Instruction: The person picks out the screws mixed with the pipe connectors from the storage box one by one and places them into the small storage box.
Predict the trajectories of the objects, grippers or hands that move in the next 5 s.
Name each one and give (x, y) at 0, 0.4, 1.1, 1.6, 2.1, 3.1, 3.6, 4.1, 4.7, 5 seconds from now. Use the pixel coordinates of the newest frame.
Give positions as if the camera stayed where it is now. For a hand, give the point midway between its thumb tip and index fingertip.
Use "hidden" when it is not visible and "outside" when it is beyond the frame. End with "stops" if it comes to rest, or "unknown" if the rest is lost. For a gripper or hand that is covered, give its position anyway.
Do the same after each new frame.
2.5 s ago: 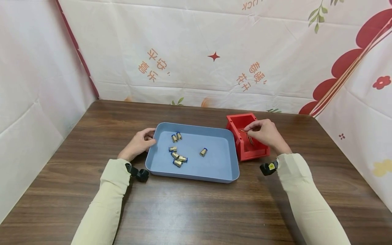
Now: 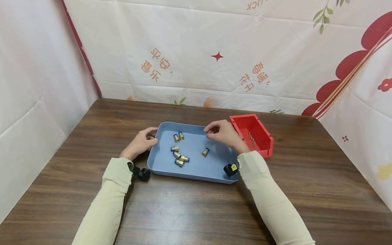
thin metal screw: hidden hidden hidden hidden hidden (185, 155) (184, 153) (186, 148) (201, 139) (211, 136)
brass pipe connector with blue cap: (185, 159) (185, 159) (183, 159) (179, 154) (177, 150) stops
right hand: (212, 134) (202, 141) (191, 161) (190, 159) (188, 162) (191, 155) (191, 153) (192, 149) (208, 140) (217, 136)

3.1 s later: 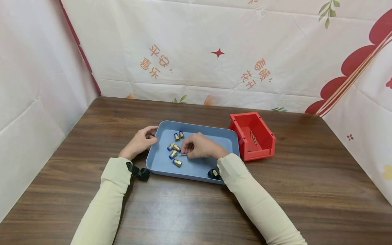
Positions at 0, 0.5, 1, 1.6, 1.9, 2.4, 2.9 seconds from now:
thin metal screw: (184, 154) (184, 152) (186, 148) (202, 138) (212, 135) (223, 130) (242, 127)
right hand: (191, 155) (191, 153) (192, 148) (208, 140) (218, 136) (231, 130) (248, 127)

